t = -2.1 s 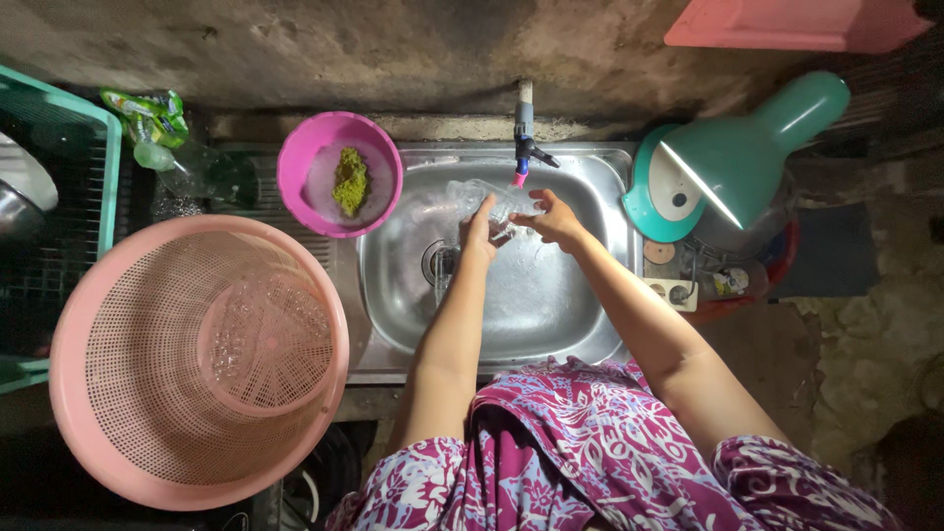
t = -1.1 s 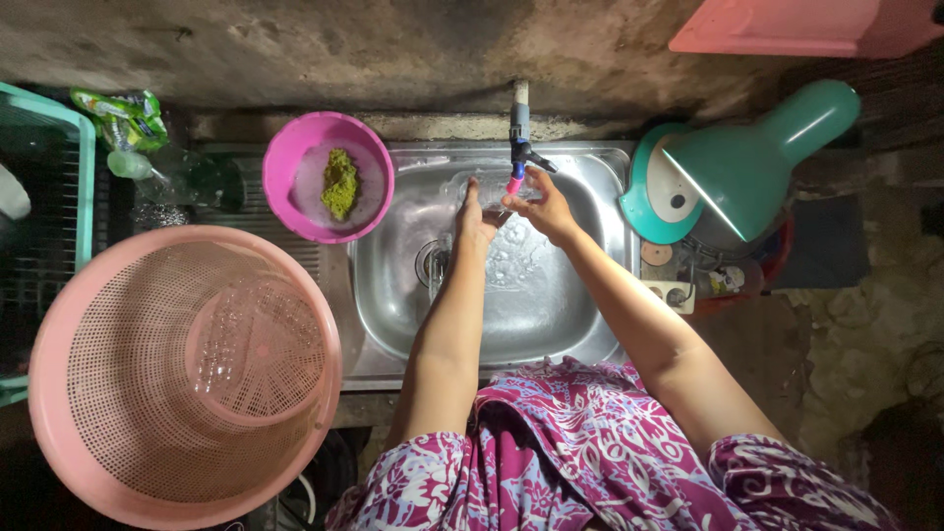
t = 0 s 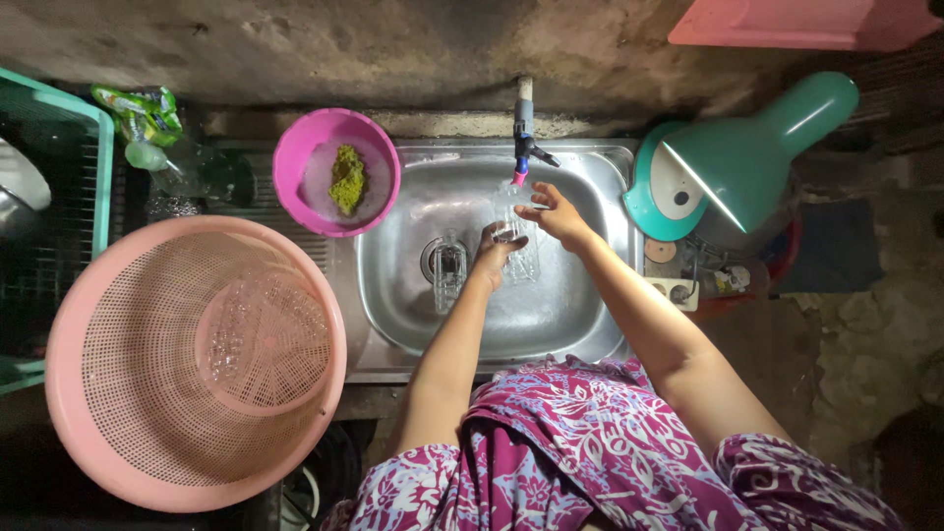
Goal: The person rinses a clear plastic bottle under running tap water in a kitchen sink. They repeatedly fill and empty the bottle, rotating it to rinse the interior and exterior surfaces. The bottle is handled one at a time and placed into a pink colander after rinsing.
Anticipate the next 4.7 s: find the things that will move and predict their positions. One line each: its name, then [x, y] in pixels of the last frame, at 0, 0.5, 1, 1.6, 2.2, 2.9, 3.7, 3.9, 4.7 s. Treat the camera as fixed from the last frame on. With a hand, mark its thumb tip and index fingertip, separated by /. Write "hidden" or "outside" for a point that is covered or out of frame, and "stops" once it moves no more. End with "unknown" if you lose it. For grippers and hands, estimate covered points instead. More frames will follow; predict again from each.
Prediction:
clear ribbed plastic bottle: [507, 215] [507, 217] [509, 217] [510, 216] [507, 216] [506, 239] [499, 219] [501, 215] [507, 206]
left hand: [525, 241]/[504, 222] [521, 250]/[498, 220] [530, 249]/[493, 214] [530, 244]/[490, 216] [528, 246]/[493, 220] [506, 220]/[512, 224] [518, 242]/[489, 224] [520, 247]/[483, 219] [523, 237]/[483, 205]

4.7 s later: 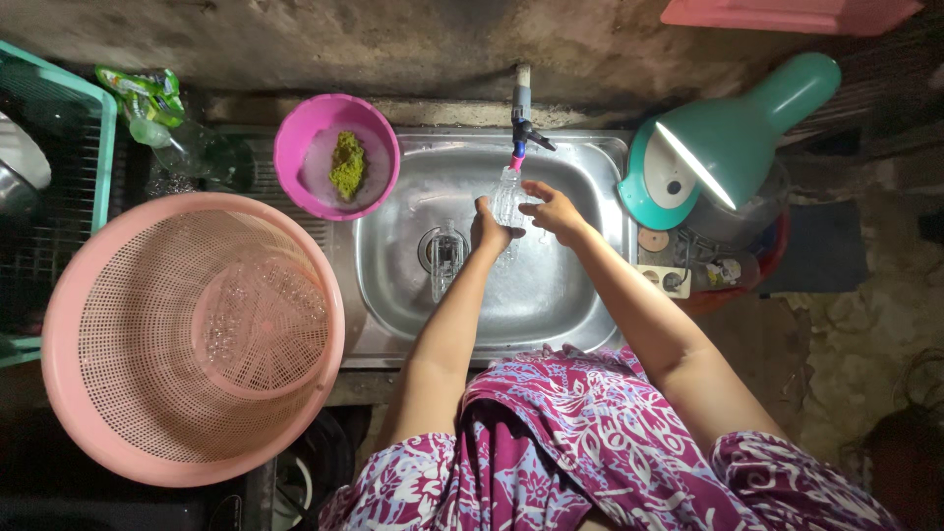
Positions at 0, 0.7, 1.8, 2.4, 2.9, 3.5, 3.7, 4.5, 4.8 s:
clear ribbed plastic bottle: [509, 201] [509, 201] [509, 200] [509, 203] [497, 224] [515, 215] [514, 208] [492, 205] [504, 201]
left hand: [524, 232]/[484, 200] [524, 232]/[485, 201] [523, 231]/[487, 199] [522, 237]/[488, 201] [500, 241]/[473, 205] [480, 187]/[470, 171] [469, 187]/[463, 175] [436, 202]/[443, 189] [474, 178]/[448, 153]
right hand: [520, 209]/[522, 185] [522, 208]/[523, 183] [521, 207]/[523, 183] [520, 201]/[524, 182] [508, 196]/[515, 183] [554, 196]/[541, 192] [559, 182]/[547, 179] [555, 169]/[551, 153] [556, 185]/[531, 181]

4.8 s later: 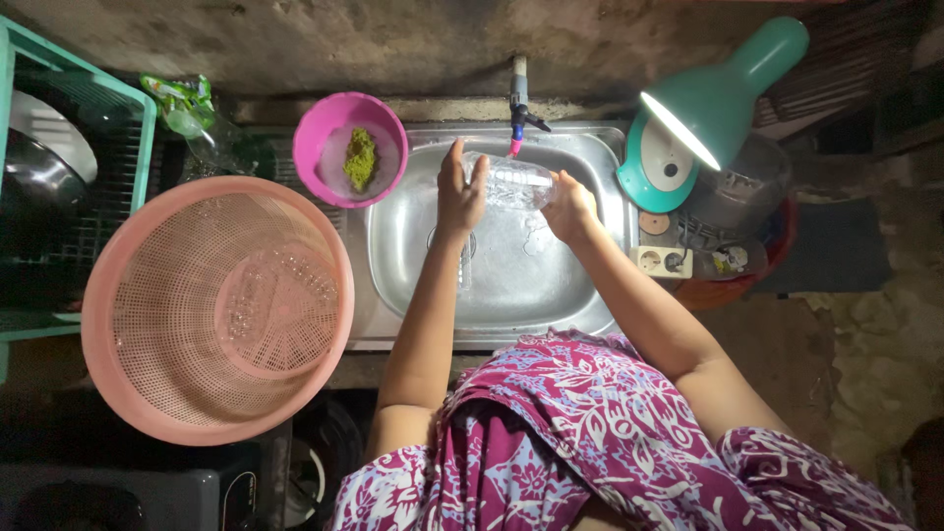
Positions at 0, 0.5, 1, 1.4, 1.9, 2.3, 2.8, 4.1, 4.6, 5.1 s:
clear ribbed plastic bottle: [512, 186] [496, 180] [491, 185] [498, 186] [506, 171] [484, 163] [483, 165] [473, 161] [470, 155] [484, 151]
left hand: [481, 159]/[457, 139] [438, 179]/[464, 176] [441, 195]/[470, 190] [440, 181]/[453, 184] [461, 146]/[454, 139] [442, 161]/[467, 166] [443, 165]/[467, 165] [438, 165]/[467, 159] [420, 139]/[418, 135] [431, 135]/[422, 129]
right hand: [563, 172]/[539, 170] [544, 149]/[547, 121] [525, 139]/[533, 119] [551, 146]/[551, 149] [557, 152]/[545, 153] [522, 110]/[524, 90] [522, 112]/[521, 96] [486, 114]/[487, 84] [536, 111]/[531, 125] [536, 130]/[532, 136]

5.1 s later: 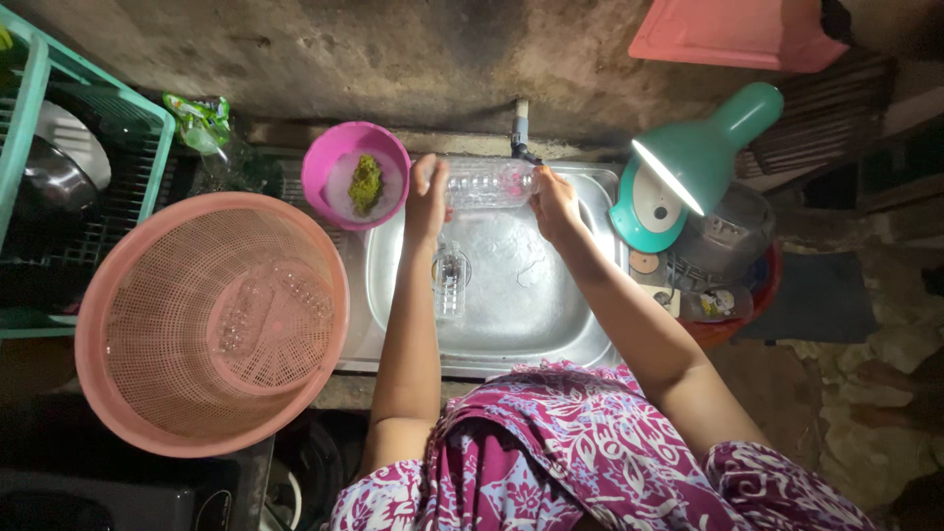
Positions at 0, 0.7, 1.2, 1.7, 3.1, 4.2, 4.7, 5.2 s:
clear ribbed plastic bottle: [488, 186] [478, 202] [485, 190] [490, 192] [504, 254] [507, 200] [501, 195] [475, 195]
left hand: [439, 169]/[431, 163] [431, 204]/[461, 200] [434, 180]/[440, 164] [421, 190]/[451, 183] [485, 176]/[500, 168] [519, 221]/[489, 193] [513, 236]/[482, 189] [495, 224]/[453, 183]
right hand: [538, 169]/[534, 174] [505, 158]/[516, 140] [541, 165]/[533, 172] [546, 154]/[543, 147] [494, 205]/[475, 197] [512, 166]/[521, 154] [539, 157]/[515, 165] [512, 200]/[511, 183]

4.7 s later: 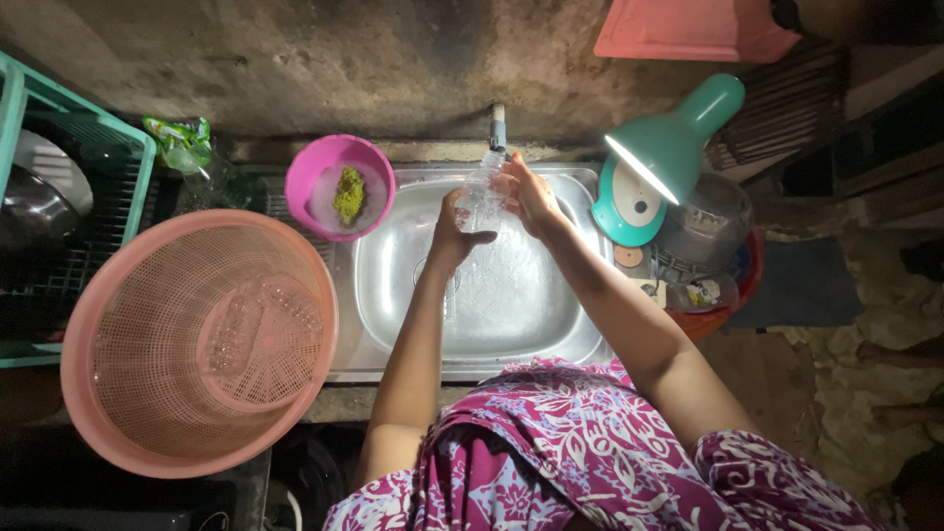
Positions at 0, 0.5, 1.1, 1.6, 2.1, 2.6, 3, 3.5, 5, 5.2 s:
clear ribbed plastic bottle: [482, 196] [455, 198] [244, 223] [276, 301] [254, 319] stops
clear ribbed plastic bottle: [448, 294] [448, 294] [448, 294] [448, 294] [448, 294] [446, 276] [459, 279] [502, 233] [501, 233] [493, 227]
left hand: [496, 237]/[463, 192] [477, 226]/[432, 188] [289, 236]/[212, 236] [306, 298]/[241, 304] [314, 257]/[296, 243] [471, 293]/[431, 259] [478, 276]/[441, 253] [513, 257]/[490, 238] [501, 211]/[499, 214] [512, 234]/[494, 219]
right hand: [518, 157]/[495, 166] [493, 201]/[492, 184] [500, 192]/[499, 181] [507, 196]/[506, 187] [498, 201]/[495, 193] [502, 225]/[501, 220] [511, 235]/[510, 230] [508, 217]/[524, 204] [505, 218]/[521, 211] [506, 211]/[519, 202]

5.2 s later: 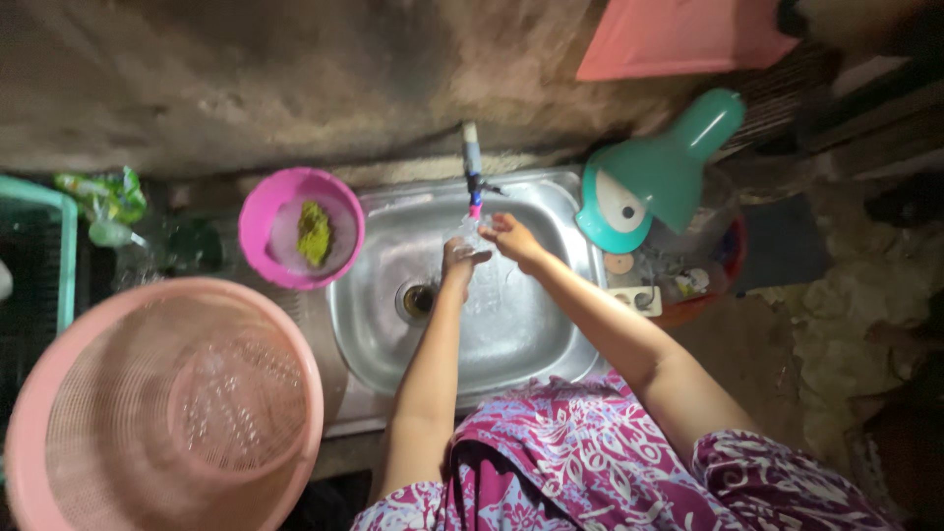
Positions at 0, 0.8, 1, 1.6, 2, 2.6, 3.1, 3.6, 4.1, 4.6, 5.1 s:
clear ribbed plastic bottle: [468, 240] [472, 243] [473, 243] [485, 273] [478, 265] [443, 235] [453, 225] [482, 246] [472, 241] [473, 239] [483, 264]
left hand: [490, 252]/[469, 236] [494, 264]/[458, 237] [494, 264]/[458, 236] [485, 252]/[475, 248] [467, 238]/[479, 248] [422, 225]/[432, 237] [441, 215]/[446, 223] [478, 232]/[466, 234] [495, 261]/[460, 238] [495, 258]/[462, 232] [488, 252]/[461, 236]
right hand: [481, 229]/[492, 215] [476, 243]/[478, 222] [478, 243]/[481, 221] [474, 232]/[483, 220] [471, 232]/[479, 223] [473, 237]/[481, 210] [493, 232]/[502, 209] [498, 238]/[498, 214] [474, 238]/[477, 210] stops

